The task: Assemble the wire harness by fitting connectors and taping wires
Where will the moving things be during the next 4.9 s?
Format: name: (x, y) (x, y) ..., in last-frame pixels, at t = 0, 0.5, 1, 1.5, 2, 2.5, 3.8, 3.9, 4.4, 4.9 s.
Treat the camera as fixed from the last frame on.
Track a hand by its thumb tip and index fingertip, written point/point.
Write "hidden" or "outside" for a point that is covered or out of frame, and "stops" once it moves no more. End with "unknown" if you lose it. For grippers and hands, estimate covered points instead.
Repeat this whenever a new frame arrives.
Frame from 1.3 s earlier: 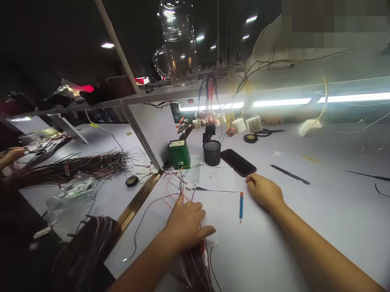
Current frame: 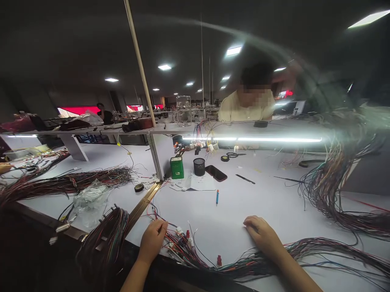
multicolored wire harness with connectors: (247, 264) (245, 252) (230, 221) (233, 224) (245, 220) (234, 220) (234, 237) (233, 235) (232, 231) (232, 232)
thin dark cutting blade: (246, 179) (246, 179) (245, 180) (244, 195) (217, 223) (235, 207) (248, 189) stops
left hand: (167, 223)/(168, 228) (200, 262)/(206, 261) (204, 226)/(206, 224) (201, 224)/(203, 222) (202, 218)/(202, 223) (202, 216)/(203, 221) (217, 228)/(214, 223) (215, 224)/(213, 221) (215, 235)/(216, 231) (218, 225)/(219, 232)
right hand: (248, 226)/(244, 227) (249, 197)/(247, 195) (244, 182)/(244, 181) (247, 201)/(243, 198) (232, 225)/(217, 222) (242, 205)/(236, 205) (227, 207)/(224, 206) (225, 219)/(221, 209) (223, 222)/(217, 213) (222, 222)/(216, 213)

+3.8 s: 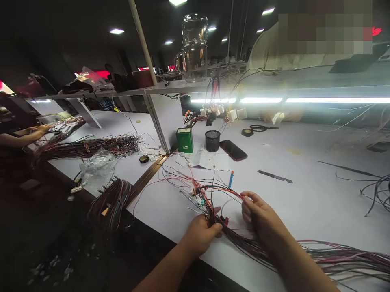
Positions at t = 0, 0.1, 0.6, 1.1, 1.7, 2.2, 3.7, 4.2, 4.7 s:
multicolored wire harness with connectors: (247, 243) (245, 241) (244, 236) (245, 235) (248, 231) (242, 234) (227, 250) (245, 237) (250, 220)
left hand: (223, 224)/(221, 213) (222, 218)/(220, 211) (220, 232)/(222, 227) (225, 221)/(225, 228) (223, 220)/(221, 219) (209, 218)/(201, 229) (197, 236)/(207, 220) (180, 234)/(186, 205) (183, 201)/(184, 192)
right hand: (242, 202)/(237, 196) (237, 217)/(232, 200) (233, 221)/(227, 203) (231, 218)/(224, 202) (232, 210)/(227, 199) (231, 213)/(226, 201) (244, 257)/(219, 244) (301, 265)/(288, 237) unknown

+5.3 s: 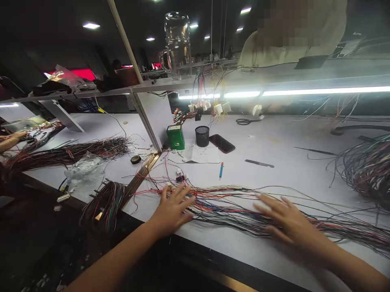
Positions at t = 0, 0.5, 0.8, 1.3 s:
multicolored wire harness with connectors: (244, 214) (247, 206) (244, 205) (249, 208)
left hand: (191, 214)/(196, 198) (197, 196)/(196, 178) (203, 195)/(206, 181) (221, 207)/(222, 193)
right hand: (265, 225)/(253, 206) (255, 179)/(255, 182) (252, 207)/(255, 213) (232, 183)/(231, 184)

